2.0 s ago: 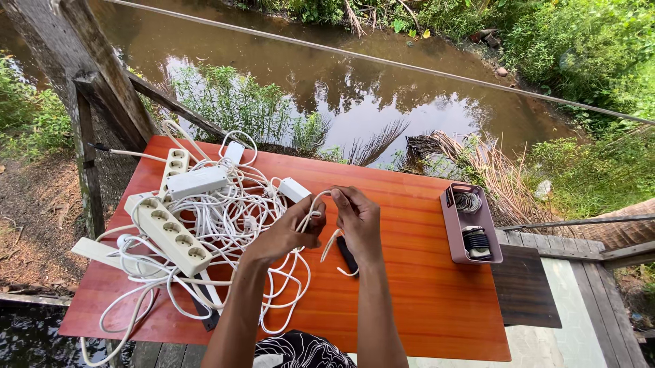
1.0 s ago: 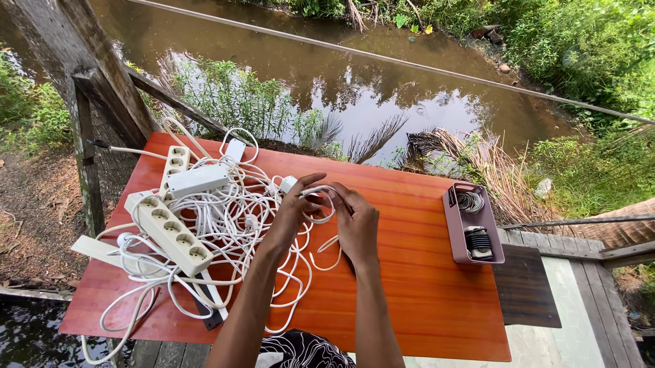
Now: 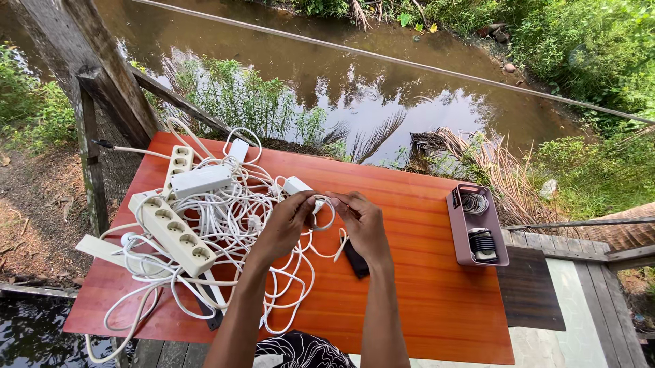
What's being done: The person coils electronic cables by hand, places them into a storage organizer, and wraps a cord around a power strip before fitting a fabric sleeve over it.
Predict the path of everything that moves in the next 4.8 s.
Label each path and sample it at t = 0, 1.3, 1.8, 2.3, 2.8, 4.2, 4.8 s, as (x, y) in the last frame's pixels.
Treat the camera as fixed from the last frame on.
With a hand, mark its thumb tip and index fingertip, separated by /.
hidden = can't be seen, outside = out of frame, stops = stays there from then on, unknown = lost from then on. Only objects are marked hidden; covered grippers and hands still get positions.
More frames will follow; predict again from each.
left hand: (314, 200)/(321, 200) (311, 202)/(321, 181) (308, 209)/(315, 185) (305, 207)/(315, 179) (309, 209)/(323, 204) (306, 204)/(320, 219) (300, 212)/(307, 200)
right hand: (334, 202)/(330, 193) (329, 205)/(325, 194) (329, 210)/(321, 192) (319, 220)/(323, 189) (329, 208)/(323, 201) (330, 207)/(325, 193) (343, 201)/(337, 191)

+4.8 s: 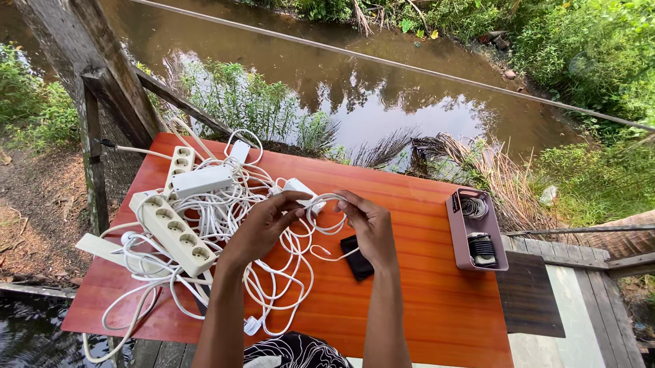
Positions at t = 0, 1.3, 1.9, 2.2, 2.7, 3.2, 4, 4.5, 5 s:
thin white USB cable: (325, 213) (327, 201) (323, 205) (320, 209) (318, 211) (326, 225) (309, 201) (313, 194) (316, 219)
left hand: (300, 213)/(306, 202) (313, 201)/(316, 194) (317, 204)/(319, 214) (310, 202)/(320, 212) (311, 203)/(322, 211) (324, 221)/(320, 238) (316, 212)/(315, 199) (303, 196)/(306, 186) (313, 220)/(323, 197)
right hand: (342, 203)/(337, 193) (344, 195)/(339, 182) (337, 199)/(336, 184) (332, 202)/(332, 187) (336, 203)/(333, 190) (347, 190)/(346, 182) (327, 203)/(328, 194) (332, 202)/(332, 194) (325, 219)/(319, 208)

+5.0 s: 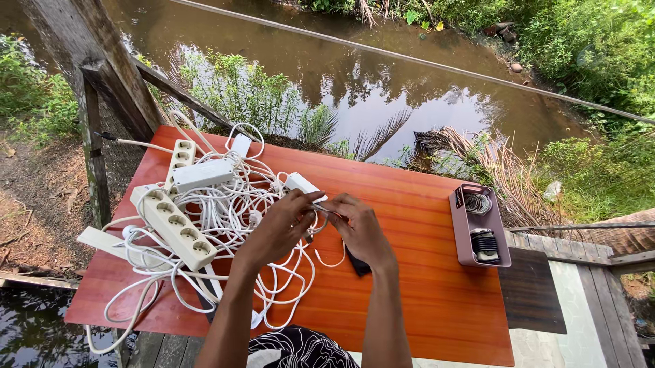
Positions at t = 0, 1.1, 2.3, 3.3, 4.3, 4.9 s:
thin white USB cable: (317, 215) (316, 204) (339, 185) (340, 199) (347, 201) (348, 202)
left hand: (314, 216)/(324, 193) (306, 193)/(314, 183) (328, 215)/(340, 184) (321, 215)/(328, 204) (334, 220)/(332, 195) (311, 218)/(318, 207)
right hand: (327, 215)/(320, 204) (324, 201)/(321, 178) (351, 184)/(353, 172) (353, 194)/(351, 180) (354, 188)/(354, 173) (360, 187)/(360, 166)

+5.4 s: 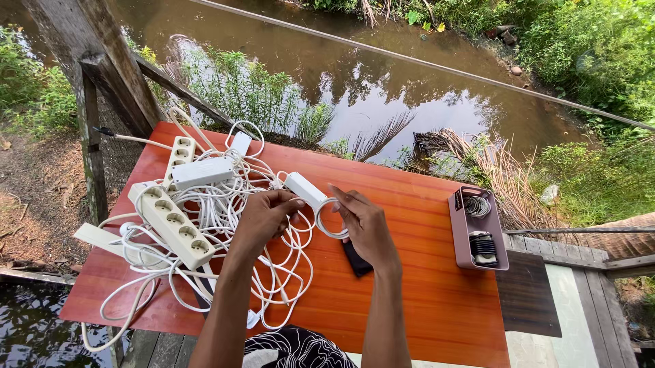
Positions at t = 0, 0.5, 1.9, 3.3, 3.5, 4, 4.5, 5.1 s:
thin white USB cable: (331, 218) (318, 222) (331, 207) (329, 210) (327, 205) (326, 200) (336, 192) (313, 197)
left hand: (299, 201)/(302, 206) (303, 202)/(305, 213) (324, 225)/(329, 209) (288, 181)/(272, 159) (322, 201)/(296, 177) (320, 200)/(326, 197) (325, 197)/(335, 198) (302, 188)/(313, 189)
right hand: (336, 207)/(330, 185) (323, 214)/(311, 194) (343, 195)/(341, 180) (338, 201)/(335, 181) (338, 194)/(337, 176) (334, 193)/(338, 177) (348, 187)/(351, 175) (342, 194)/(344, 172)

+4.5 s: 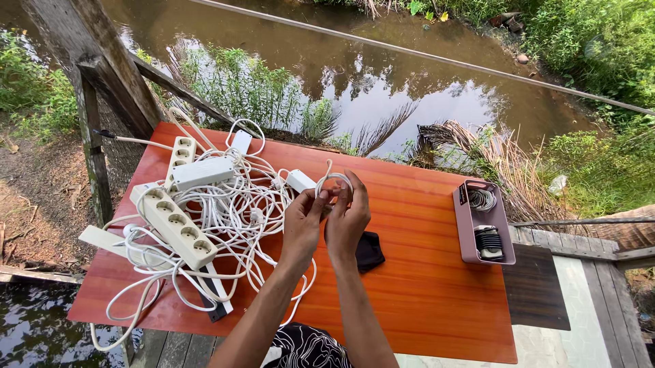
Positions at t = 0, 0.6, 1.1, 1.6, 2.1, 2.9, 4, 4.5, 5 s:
thin white USB cable: (334, 189) (311, 194) (313, 195) (312, 192) (313, 192) (306, 191) (312, 183) (311, 175) (311, 193)
left hand: (323, 195)/(333, 195) (299, 185)/(311, 186) (302, 186)/(316, 187) (303, 186)/(309, 181) (302, 186)/(305, 184) (288, 183)/(286, 176) (297, 180)/(308, 172) (302, 184)/(299, 172) (304, 185)/(307, 179)
right hand: (345, 184)/(349, 172) (340, 191)/(342, 169) (326, 196)/(327, 185) (319, 197)/(328, 184) (314, 201)/(332, 177) (355, 188)/(333, 191) (345, 193)/(332, 184) (322, 193)/(327, 188) (329, 192)/(329, 189)

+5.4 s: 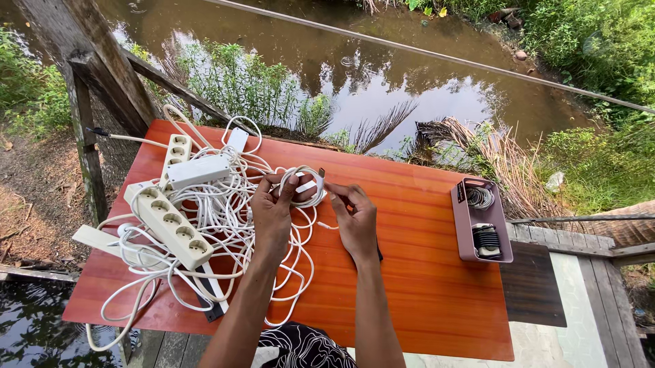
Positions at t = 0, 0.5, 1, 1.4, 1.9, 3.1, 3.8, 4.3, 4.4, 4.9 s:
thin white USB cable: (303, 187) (307, 196) (311, 205) (313, 210) (311, 211) (309, 209) (320, 214) (319, 219) (320, 220) (302, 193)
left hand: (292, 177)/(294, 179) (302, 183)/(299, 182) (308, 193)/(308, 188) (306, 193)/(310, 187) (306, 193)/(312, 188) (308, 190)/(313, 191) (315, 198)/(321, 197) (314, 201)/(321, 204) (314, 201)/(324, 203) (291, 180)/(296, 171)
right hand: (331, 194)/(327, 185) (317, 199)/(322, 196) (320, 199)/(325, 194) (324, 201)/(320, 183) (322, 205)/(322, 186) (317, 212)/(322, 203) (341, 202)/(345, 202) (348, 192)/(344, 192) (345, 192)/(340, 193) (318, 205)/(311, 200)

